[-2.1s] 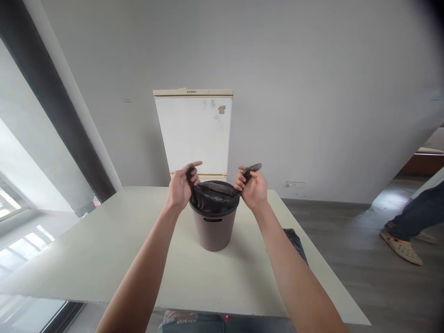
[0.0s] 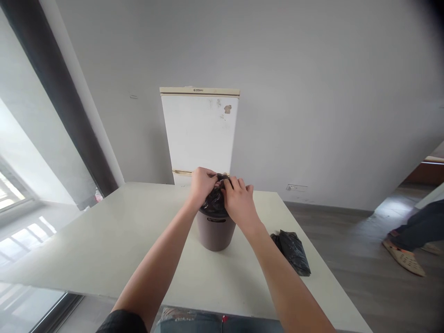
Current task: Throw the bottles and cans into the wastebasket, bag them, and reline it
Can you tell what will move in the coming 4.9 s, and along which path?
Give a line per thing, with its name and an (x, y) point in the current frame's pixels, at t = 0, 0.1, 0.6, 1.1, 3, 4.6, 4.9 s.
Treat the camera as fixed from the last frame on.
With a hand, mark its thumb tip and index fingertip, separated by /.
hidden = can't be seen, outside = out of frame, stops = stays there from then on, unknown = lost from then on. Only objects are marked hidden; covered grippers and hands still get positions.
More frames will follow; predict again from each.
filled black trash bag: (216, 201) (213, 200) (214, 198) (216, 199) (278, 178) hidden (266, 201)
left hand: (219, 177)/(220, 182) (217, 180)/(216, 184) (219, 181)/(221, 182) (202, 180)/(198, 179) (180, 212)/(180, 224) stops
right hand: (225, 188)/(220, 182) (226, 190)/(219, 180) (225, 184)/(223, 187) (237, 193)/(240, 198) (293, 114)/(302, 120) unknown

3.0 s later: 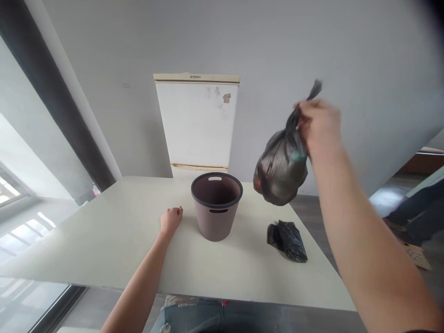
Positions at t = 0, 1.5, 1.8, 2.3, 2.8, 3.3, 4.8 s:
filled black trash bag: (282, 166) hidden (268, 190) (267, 194) stops
empty black bin liner: (287, 240) (287, 240) (287, 240) (287, 240) (273, 236) (252, 240) (218, 239)
left hand: (181, 204)/(181, 216) (182, 206)/(182, 216) (182, 206)/(181, 216) (182, 207)/(182, 216) (176, 203)/(177, 215) (230, 235)/(227, 226) (172, 214)/(183, 206)

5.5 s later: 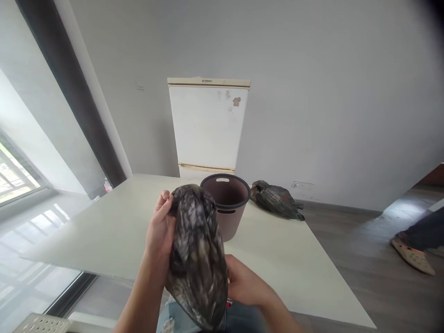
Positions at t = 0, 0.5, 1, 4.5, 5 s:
empty black bin liner: (196, 254) (251, 251) (256, 238) (251, 216) (235, 219)
mauve plastic wastebasket: (226, 207) (226, 207) (226, 207) hidden (237, 238)
left hand: (176, 199)/(168, 200) (196, 229)/(196, 218) (236, 253)/(227, 219) (233, 239)/(244, 238) (199, 229)/(207, 230)

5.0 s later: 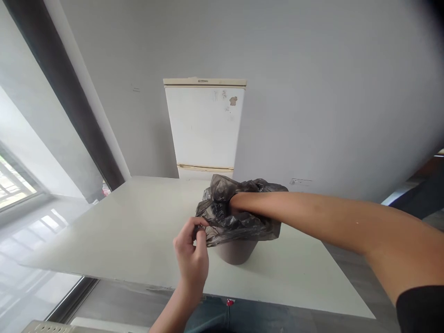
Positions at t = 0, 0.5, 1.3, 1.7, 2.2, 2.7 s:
empty black bin liner: (236, 217) (229, 215) (238, 202) (240, 215) stops
left hand: (200, 229)/(208, 229) (193, 219)/(200, 216) (208, 229)/(213, 225) (210, 243)/(211, 218) (207, 234)/(211, 222) (208, 227)/(207, 222)

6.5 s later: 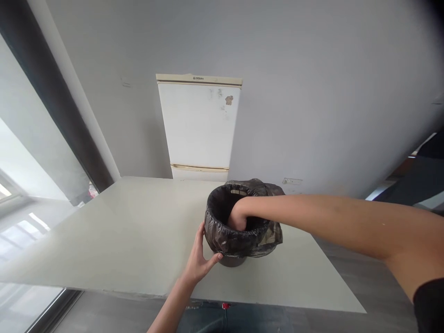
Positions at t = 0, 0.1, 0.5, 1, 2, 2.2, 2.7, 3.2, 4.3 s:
empty black bin liner: (241, 224) (241, 224) (239, 223) (239, 223) (238, 225) (235, 225) (217, 214) (216, 207) (215, 205)
mauve plastic wastebasket: (237, 234) (236, 234) (236, 232) (236, 232) (237, 232) (235, 232) (217, 220) (215, 213) (215, 212)
left hand: (219, 252)/(203, 223) (218, 251)/(203, 223) (216, 251)/(199, 221) (219, 253)/(203, 223) (215, 253)/(199, 213) (216, 262)/(201, 221) (197, 244)/(201, 231) (200, 236)/(200, 226) (172, 222)/(173, 222)

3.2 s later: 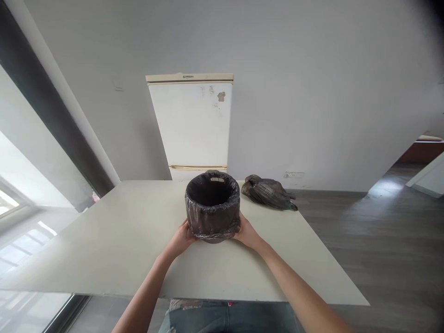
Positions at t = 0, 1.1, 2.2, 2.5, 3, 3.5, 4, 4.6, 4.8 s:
empty black bin liner: (213, 206) (213, 204) (213, 204) (213, 204) (213, 204) (213, 205) (212, 200) (213, 194) (212, 192)
mauve plastic wastebasket: (213, 212) (213, 211) (213, 211) (213, 211) (213, 211) (213, 210) (212, 206) (213, 200) (212, 198)
left hand: (199, 236)/(199, 226) (171, 224)/(172, 223) (171, 223)/(172, 223) (171, 223)/(173, 223) (172, 223)/(174, 224) (193, 226)/(195, 221) (194, 227)/(198, 218) (190, 233)/(198, 220) (189, 232)/(198, 220)
right hand: (225, 235)/(228, 207) (247, 213)/(247, 213) (247, 213)/(247, 213) (247, 213)/(247, 214) (247, 213)/(247, 213) (233, 230)/(231, 219) (235, 230)/(230, 215) (237, 230)/(229, 219) (238, 226)/(231, 216)

